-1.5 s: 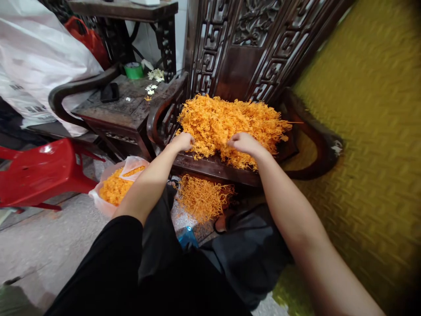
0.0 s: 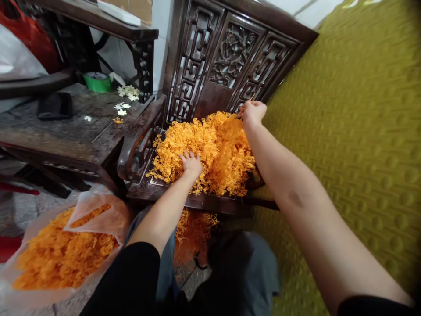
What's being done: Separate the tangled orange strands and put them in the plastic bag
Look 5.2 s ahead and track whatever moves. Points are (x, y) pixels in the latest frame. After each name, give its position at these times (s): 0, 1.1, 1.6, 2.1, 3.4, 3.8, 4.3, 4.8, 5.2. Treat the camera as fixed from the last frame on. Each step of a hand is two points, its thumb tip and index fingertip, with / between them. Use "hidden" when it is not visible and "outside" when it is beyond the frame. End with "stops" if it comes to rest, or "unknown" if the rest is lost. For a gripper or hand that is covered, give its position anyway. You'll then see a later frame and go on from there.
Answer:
branching sprig of orange strands: (232, 139) hidden (335, 33) hidden (210, 218) (207, 214) (212, 199) (211, 198) (218, 201)
left hand: (203, 166)/(198, 155) (197, 169)/(197, 156) (194, 170)/(194, 160) (195, 159)/(199, 155) (218, 192)/(211, 187) (208, 191)/(202, 186) (201, 184)/(199, 185) (187, 152)/(188, 161) (213, 184)/(209, 186)

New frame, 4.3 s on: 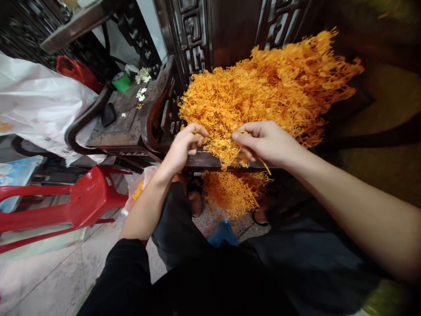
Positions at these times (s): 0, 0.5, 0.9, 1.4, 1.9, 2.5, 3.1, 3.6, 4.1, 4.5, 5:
branching sprig of orange strands: (227, 149) (232, 150) (235, 149) (246, 150) (244, 149) (230, 157) (214, 165) (207, 165) (277, 151) (272, 145) (261, 140)
left hand: (208, 136)/(208, 138) (174, 106)/(181, 116) (220, 132)/(223, 136) (178, 99)/(180, 118) (231, 144)/(222, 148) (224, 137)/(207, 152) (200, 121)/(207, 124) (207, 117)/(199, 137) (214, 90)/(209, 113) (201, 98)/(215, 105) (209, 101)/(207, 98)
right hand: (225, 135)/(237, 147) (237, 139)/(247, 148) (238, 130)/(249, 139) (246, 128)/(263, 137) (250, 122)/(264, 130) (235, 144)/(221, 133) (203, 142)/(215, 152) (204, 146)/(217, 154) (261, 123)/(274, 136) (262, 116)/(274, 128) (251, 115)/(256, 124)

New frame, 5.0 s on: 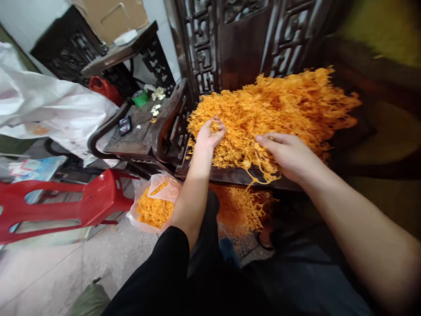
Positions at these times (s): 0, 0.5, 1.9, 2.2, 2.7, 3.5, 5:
branching sprig of orange strands: (258, 161) (244, 156) (240, 159) (231, 154) (229, 156) (224, 158) (163, 195)
left hand: (214, 120)/(212, 118) (195, 116)/(201, 122) unknown
right hand: (248, 137)/(254, 146) (250, 126)/(244, 140) (249, 134)/(252, 141) (234, 137)/(239, 141) (225, 149)/(236, 141) (226, 148)/(233, 160) (150, 194)/(156, 202)

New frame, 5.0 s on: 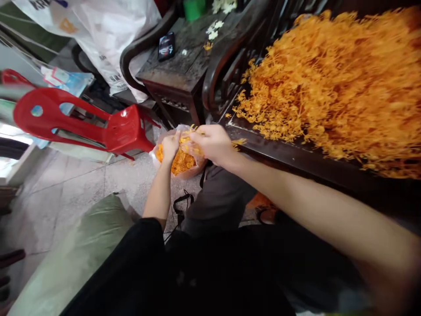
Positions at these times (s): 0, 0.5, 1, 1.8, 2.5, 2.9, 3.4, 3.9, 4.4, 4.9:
branching sprig of orange strands: (196, 143) (200, 145) (297, 139) (382, 103) (341, 110) (343, 112) (345, 123) (337, 122) (338, 120) (365, 135)
left hand: (177, 134)/(179, 145) (169, 145)/(167, 148) (171, 148)/(168, 147) (404, 45)/(362, 63) (347, 15)/(309, 70) (394, 73)/(328, 101) (364, 110)/(314, 104) (354, 101)/(302, 94) (397, 93)/(330, 79) (339, 126)/(346, 115)
right hand: (191, 134)/(197, 144) (202, 122)/(204, 130) (319, 96)/(329, 120) outside/(417, 109) (371, 155)/(337, 123) (322, 124)/(335, 96) (416, 91)/(398, 95) outside (370, 121)/(357, 121) outside

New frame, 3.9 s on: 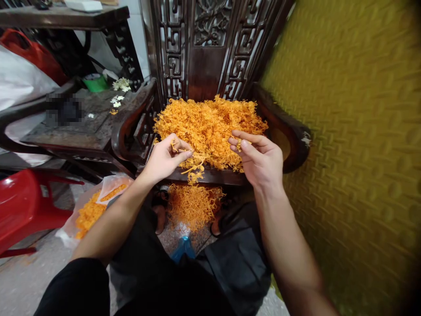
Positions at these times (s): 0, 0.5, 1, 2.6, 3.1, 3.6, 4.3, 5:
branching sprig of orange strands: (193, 164) (193, 164) (207, 167) (214, 161) (203, 159) (197, 169) (199, 169) (194, 176)
left hand: (193, 153)/(173, 152) (199, 152)/(180, 144) (198, 165)/(197, 158) (192, 134)/(195, 139) (207, 147)/(201, 146) (196, 156)/(199, 153) (195, 147)/(193, 142) unknown
right hand: (237, 142)/(240, 137) (203, 162)/(202, 161) (221, 141)/(220, 146) (230, 147)/(232, 159) (215, 151)/(215, 160) (226, 151)/(228, 147) (226, 150)/(221, 154) unknown

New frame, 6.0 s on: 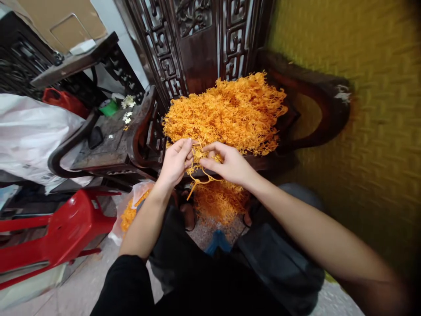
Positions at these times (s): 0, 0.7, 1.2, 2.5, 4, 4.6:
branching sprig of orange strands: (200, 165) (202, 152) (199, 155) (209, 162) (213, 147) (209, 152)
left hand: (195, 137)/(196, 147) (181, 133)/(184, 142) (193, 137)/(205, 137) (217, 165)/(207, 167) (212, 147)/(212, 146) (209, 149)/(210, 156)
right hand: (199, 159)/(203, 154) (232, 130)/(230, 127) (192, 164)/(191, 158) (205, 147)/(201, 141) (217, 138)/(209, 134) (210, 142)/(213, 140)

